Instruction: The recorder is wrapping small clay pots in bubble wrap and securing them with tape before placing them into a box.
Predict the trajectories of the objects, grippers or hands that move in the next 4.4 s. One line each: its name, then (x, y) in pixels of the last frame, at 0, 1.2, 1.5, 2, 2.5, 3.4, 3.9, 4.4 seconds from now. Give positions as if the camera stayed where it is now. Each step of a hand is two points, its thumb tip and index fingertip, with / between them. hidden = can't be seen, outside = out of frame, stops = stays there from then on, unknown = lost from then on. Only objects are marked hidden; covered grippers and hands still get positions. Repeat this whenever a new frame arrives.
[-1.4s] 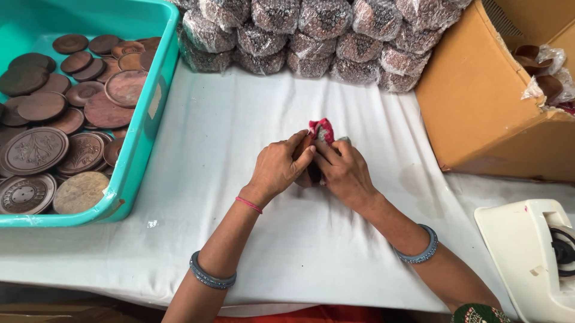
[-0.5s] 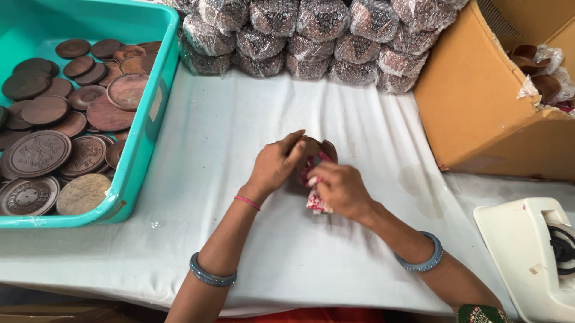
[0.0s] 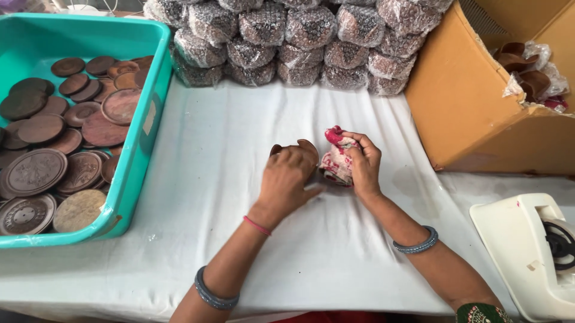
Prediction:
brown notched wooden bowl: (296, 154) (294, 166) (309, 160) (306, 163) (307, 155) (310, 166) (287, 149) (304, 165)
pink and white cloth: (337, 158) (305, 143) (330, 159) (320, 140) (319, 139) (328, 163) (309, 176) (317, 136)
left hand: (317, 186)/(306, 162) (302, 168)/(307, 159) (313, 184)/(312, 173) (312, 194)/(319, 171) (311, 193)/(315, 179) (307, 202)/(307, 193) (301, 163)/(301, 149) (312, 196)/(314, 179)
right hand: (350, 149)/(343, 135) (309, 173)/(297, 156) (335, 149)/(322, 133) (328, 157)/(317, 144) (328, 158)/(321, 140) (329, 152)/(319, 142) (314, 172)/(310, 153) (318, 161)/(311, 142)

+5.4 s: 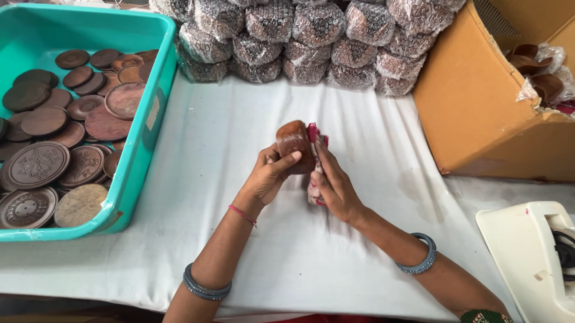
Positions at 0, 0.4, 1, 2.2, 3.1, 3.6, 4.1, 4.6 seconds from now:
brown notched wooden bowl: (295, 146) (320, 160) (310, 154) (307, 167) (316, 158) (307, 167) (307, 160) (306, 168)
pink and white cloth: (316, 166) (332, 148) (321, 151) (326, 142) (320, 203) (318, 146) (315, 170) (312, 166)
left hand: (297, 154)/(304, 142) (321, 195)/(328, 175) (310, 192)/(310, 183) (301, 195)/(302, 194) (310, 160)/(300, 134) (294, 143)/(317, 143) (290, 142)/(315, 140) (287, 143)/(309, 140)
right hand: (317, 169)/(318, 140) (347, 147)/(333, 127) (307, 179)/(302, 165) (320, 167)/(316, 144) (315, 174)/(312, 167) (331, 162)/(331, 135) (315, 168)/(310, 147) (323, 186)/(304, 159)

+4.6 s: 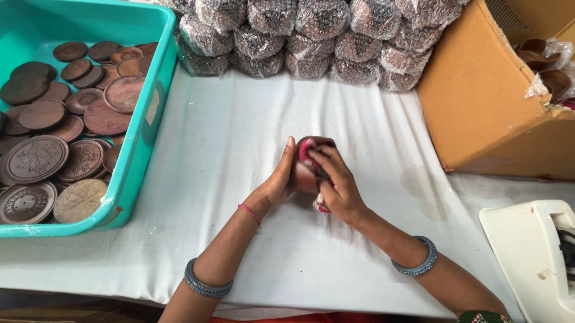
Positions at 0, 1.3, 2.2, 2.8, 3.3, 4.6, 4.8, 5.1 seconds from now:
brown notched wooden bowl: (308, 165) (307, 161) (299, 176) (302, 166) (306, 162) (306, 155) (308, 170) (305, 165)
pink and white cloth: (314, 163) (320, 190) (304, 150) (329, 158) (326, 148) (336, 173) (336, 159) (321, 157)
left hand: (288, 140)/(311, 137) (301, 146)/(300, 125) (289, 140)/(314, 142) (296, 142)/(309, 136) (305, 146)/(298, 124) (291, 144)/(306, 132) (297, 143)/(306, 136) (294, 140)/(306, 136)
right hand: (325, 184)/(305, 156) (309, 183)/(307, 164) (308, 177)/(296, 161) (332, 157)/(328, 139) (317, 173)/(304, 168) (330, 155)/(327, 143) (331, 153)/(330, 139) (322, 166)/(328, 154)

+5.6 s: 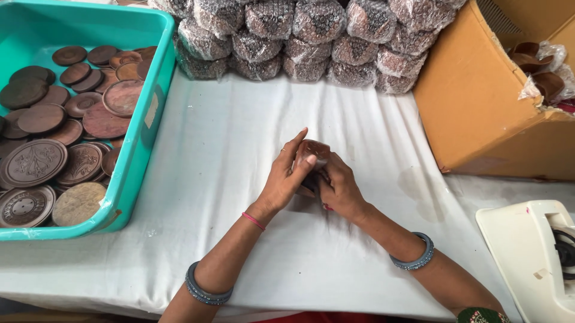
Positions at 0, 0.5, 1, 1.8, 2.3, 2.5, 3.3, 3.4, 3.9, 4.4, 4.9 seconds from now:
brown notched wooden bowl: (313, 161) (292, 153) (309, 163) (302, 157) (310, 168) (307, 162) (310, 162) (309, 162) (302, 173) (312, 169) (301, 161)
pink and white cloth: (326, 205) (328, 180) (338, 162) (311, 186) (338, 158) (334, 173) (316, 167) (315, 169) (319, 146) (334, 153) (315, 159)
left hand: (314, 160)/(306, 130) (288, 142)/(283, 114) (299, 143)/(308, 134) (299, 148)/(293, 125) (301, 145)/(312, 142) (294, 141)/(309, 136) (307, 152)/(303, 131) (306, 153)/(300, 129) (302, 165)/(305, 134) (313, 178)/(312, 137) (297, 144)/(300, 133)
right hand: (317, 174)/(313, 165) (327, 174)/(313, 165) (330, 151)/(331, 138) (311, 185)/(301, 174) (327, 152)/(328, 135) (324, 157)/(324, 139) (317, 173)/(312, 154) (316, 174)/(310, 156) (318, 165)/(310, 149) (335, 160)/(327, 138) (317, 171)/(320, 148)

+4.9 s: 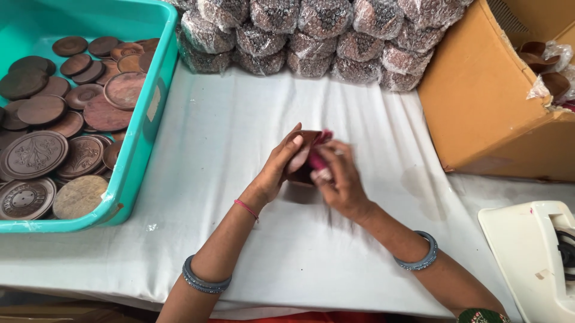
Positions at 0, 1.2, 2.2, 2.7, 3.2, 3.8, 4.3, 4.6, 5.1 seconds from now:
brown notched wooden bowl: (304, 158) (280, 143) (304, 148) (300, 147) (305, 162) (308, 154) (305, 143) (302, 151) (308, 161)
pink and white cloth: (318, 155) (322, 172) (329, 163) (323, 168) (327, 179) (327, 171) (320, 156) (316, 144) (324, 183)
left hand: (300, 140)/(303, 130) (257, 130)/(266, 114) (287, 148)/(297, 142) (287, 148)/(293, 138) (286, 146)/(292, 131) (286, 136)/(295, 151) (316, 166)/(322, 152) (314, 173)/(314, 172) (316, 187)/(318, 175)
right hand: (320, 168)/(323, 145) (329, 169)/(321, 147) (331, 160)/(323, 138) (323, 170)/(316, 147) (322, 161)/(324, 138) (312, 171)/(324, 141) (323, 171)/(322, 146) (310, 158)/(304, 138) (313, 142)/(302, 137)

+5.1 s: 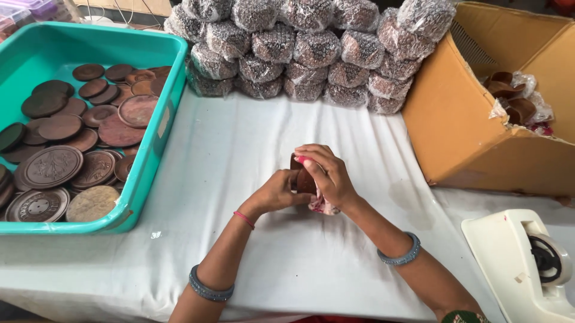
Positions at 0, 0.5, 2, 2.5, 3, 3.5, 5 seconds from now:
brown notched wooden bowl: (304, 176) (312, 173) (317, 178) (312, 170) (309, 172) (305, 177) (295, 174)
pink and white cloth: (319, 196) (327, 184) (313, 172) (316, 200) (318, 196) (307, 190) (318, 168)
left hand: (312, 200)/(313, 190) (320, 201)/(319, 191) (289, 173)/(293, 157) (314, 172)/(300, 142) (304, 160)/(300, 147) (296, 152)/(307, 149) (284, 147)/(301, 151)
right hand: (308, 158)/(298, 153) (330, 151)/(315, 145) (301, 207)/(308, 174) (324, 178)/(316, 169) (304, 199)/(307, 174) (313, 201)/(303, 183) (321, 182)/(316, 159)

